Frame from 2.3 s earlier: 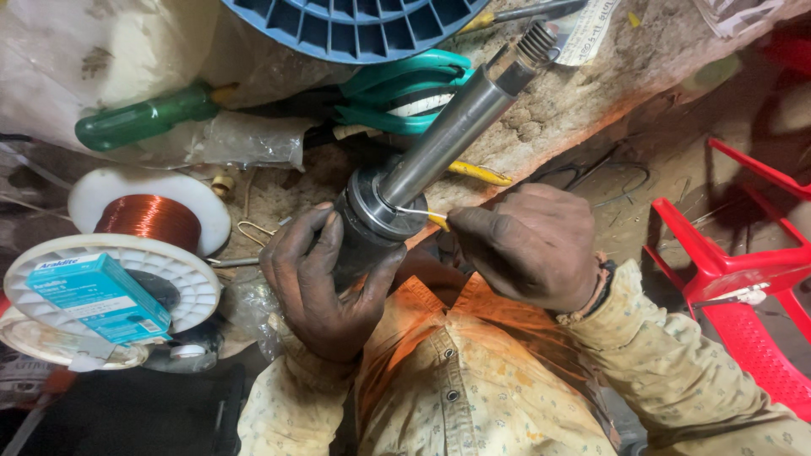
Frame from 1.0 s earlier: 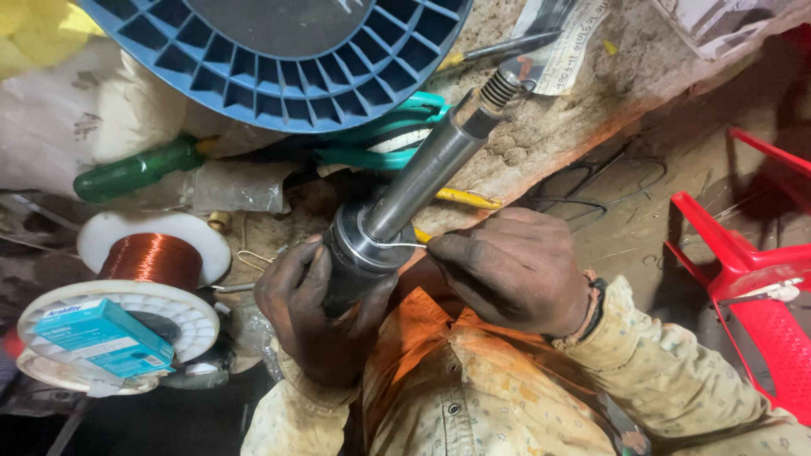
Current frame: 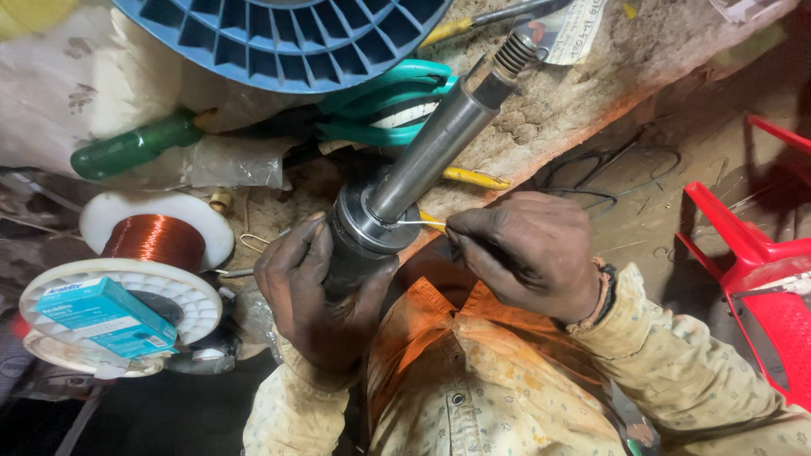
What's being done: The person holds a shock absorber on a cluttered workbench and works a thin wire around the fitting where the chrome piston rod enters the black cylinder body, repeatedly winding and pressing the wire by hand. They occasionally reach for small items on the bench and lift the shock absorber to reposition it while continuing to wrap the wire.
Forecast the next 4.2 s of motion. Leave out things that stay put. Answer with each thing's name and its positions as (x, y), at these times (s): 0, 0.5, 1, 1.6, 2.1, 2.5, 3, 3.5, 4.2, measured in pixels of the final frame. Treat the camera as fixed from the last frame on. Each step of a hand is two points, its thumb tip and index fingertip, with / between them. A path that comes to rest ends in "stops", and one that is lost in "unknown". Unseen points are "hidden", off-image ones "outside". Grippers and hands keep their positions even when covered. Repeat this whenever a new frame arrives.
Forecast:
thin white wire: (422, 223) (428, 227) (425, 228) (406, 230) (412, 230) (419, 231) (418, 232) (404, 230) (403, 234)
right hand: (461, 235)/(456, 221) (468, 237)/(462, 225) (471, 247)/(464, 225) (452, 261)/(435, 236) (453, 256)/(443, 232) (459, 257)/(445, 232) (459, 265)/(449, 239) (420, 287)/(430, 242) (433, 283)/(433, 244)

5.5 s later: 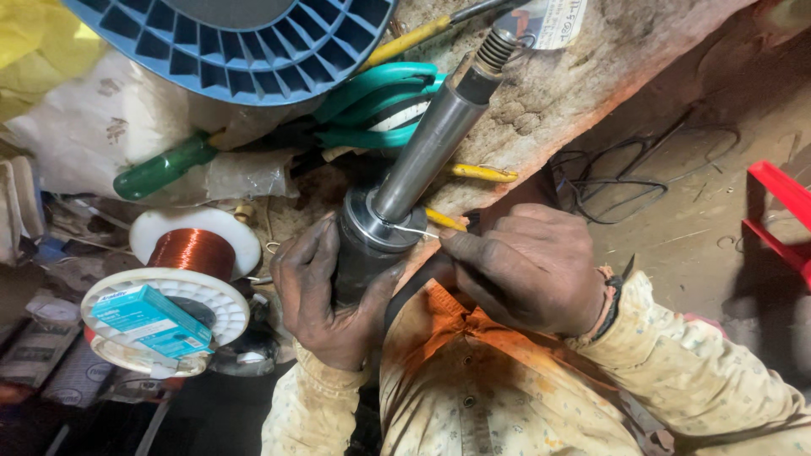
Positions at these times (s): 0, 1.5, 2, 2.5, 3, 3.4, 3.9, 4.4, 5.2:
shock absorber with black body and chrome rod: (387, 218) (359, 242) (359, 242) (359, 242) (359, 242) (359, 242) (359, 242) (359, 242) (381, 222)
thin white wire: (417, 231) (118, 446) (148, 398) (153, 390) (144, 399) (149, 409) (135, 443) (305, 445) (409, 236)
small white paper piece: (163, 369) (148, 382) (140, 389) (148, 377) (150, 376) (152, 373) (153, 371) (143, 381) (161, 368)
left hand: (396, 269)/(334, 226) (123, 435)/(100, 427) (142, 444)/(112, 429) (154, 430)/(122, 419) (150, 431)/(121, 418) (151, 430)/(123, 418) (155, 437)/(117, 426) (158, 437)/(122, 435) (404, 269)/(308, 259)
right hand: (450, 262)/(449, 238) (143, 448)/outside (171, 403)/(161, 415) (173, 396)/(163, 403) (167, 409)/(159, 414) (163, 418)/(163, 418) (143, 455)/(151, 455) outside (449, 254)/(444, 244)

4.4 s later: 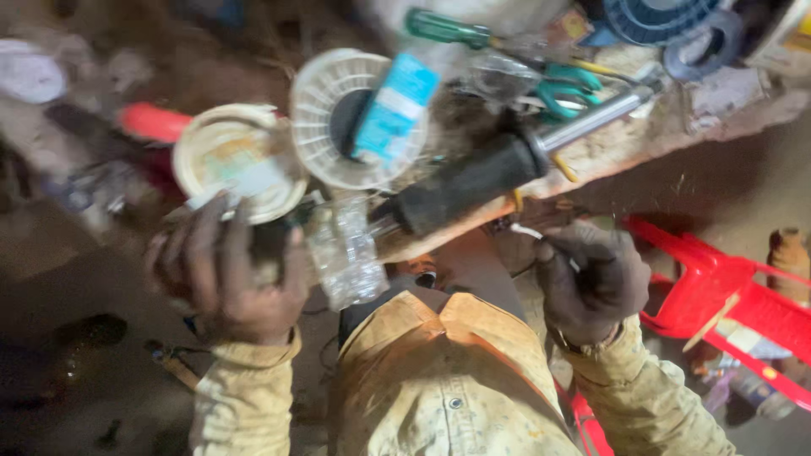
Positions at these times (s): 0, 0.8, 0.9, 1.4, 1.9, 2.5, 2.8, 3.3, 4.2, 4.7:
thin white wire: (527, 232) (568, 158) (570, 156) (569, 154) (564, 156) (564, 157) (574, 156) (575, 155) (576, 156) (570, 161)
small white paper piece: (243, 182) (262, 182) stops
left hand: (290, 226)/(247, 205) (546, 182)/(550, 124) (541, 181)/(545, 123) (533, 184)/(539, 126) (534, 182)/(539, 125) (531, 184)/(542, 127) (531, 183)/(539, 126) (526, 186)/(533, 127) stops
right hand: (548, 240)/(565, 231) (575, 183)/(594, 166) (575, 180)/(595, 163) (573, 179)/(594, 161) (567, 182)/(587, 164) (570, 187)/(587, 168) (577, 186)/(597, 163) stops

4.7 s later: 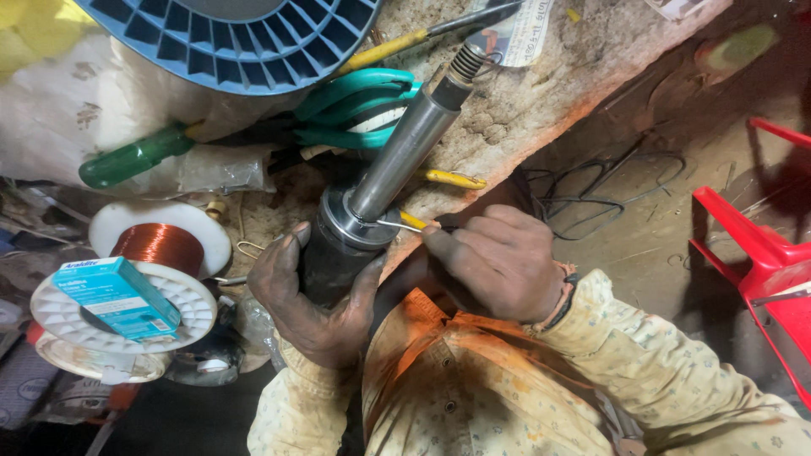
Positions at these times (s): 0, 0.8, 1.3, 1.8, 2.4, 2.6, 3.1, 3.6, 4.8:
shock absorber with black body and chrome rod: (359, 217) (359, 217) (359, 217) (361, 217) (360, 217) (359, 216) (360, 216) (360, 219) (340, 235)
thin white wire: (399, 225) (428, 210) (408, 222) (385, 227) (378, 225) (393, 227) (390, 227) (417, 224) outside
left hand: (378, 260)/(290, 243) (381, 259)/(290, 238) (379, 260)/(290, 240) (379, 258)/(288, 239) (384, 257)/(289, 239) (379, 255)/(290, 240) (379, 256)/(289, 237) (379, 254)/(288, 241) (81, 443)/outside
right hand: (439, 253)/(427, 226) (464, 212)/(453, 209) (438, 232)/(442, 221) (412, 245)/(425, 241) (407, 239)/(425, 240) (421, 249)/(431, 243) (419, 247)/(427, 243) (450, 241)/(454, 237) outside

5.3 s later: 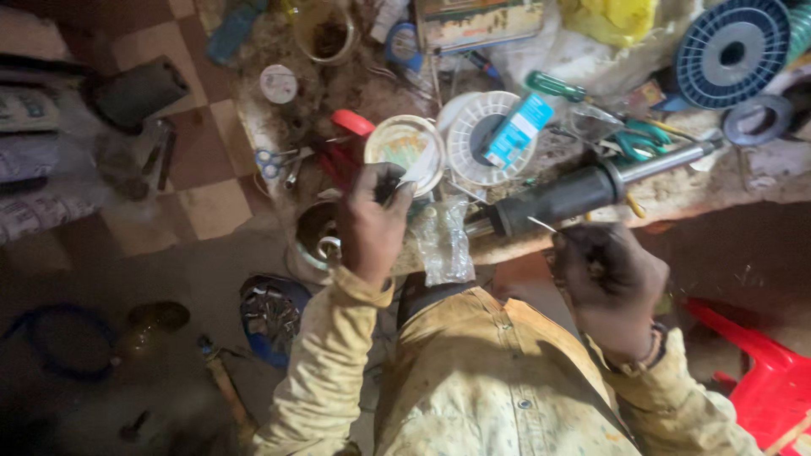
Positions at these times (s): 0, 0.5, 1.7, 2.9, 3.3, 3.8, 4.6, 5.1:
thin white wire: (542, 224) (576, 222) (610, 238) (593, 253) (588, 253) (575, 253) (664, 259) (678, 203)
small white paper piece: (419, 168) (535, 234) (588, 252) (572, 259) (570, 254) (566, 249) (477, 188) (401, 146)
left hand: (416, 186)/(402, 176) (530, 259)/(537, 234) (589, 270)/(601, 242) (577, 269)/(590, 247) (576, 267)/(587, 246) (572, 259)/(583, 240) (486, 211)/(471, 186) (413, 170)/(393, 151)
right hand: (563, 238)/(568, 237) (596, 235)/(600, 228) (633, 251)/(630, 248) (615, 267)/(611, 260) (612, 266)/(602, 260) (598, 264)/(588, 260) (684, 269)/(682, 266) (692, 213)/(690, 215)

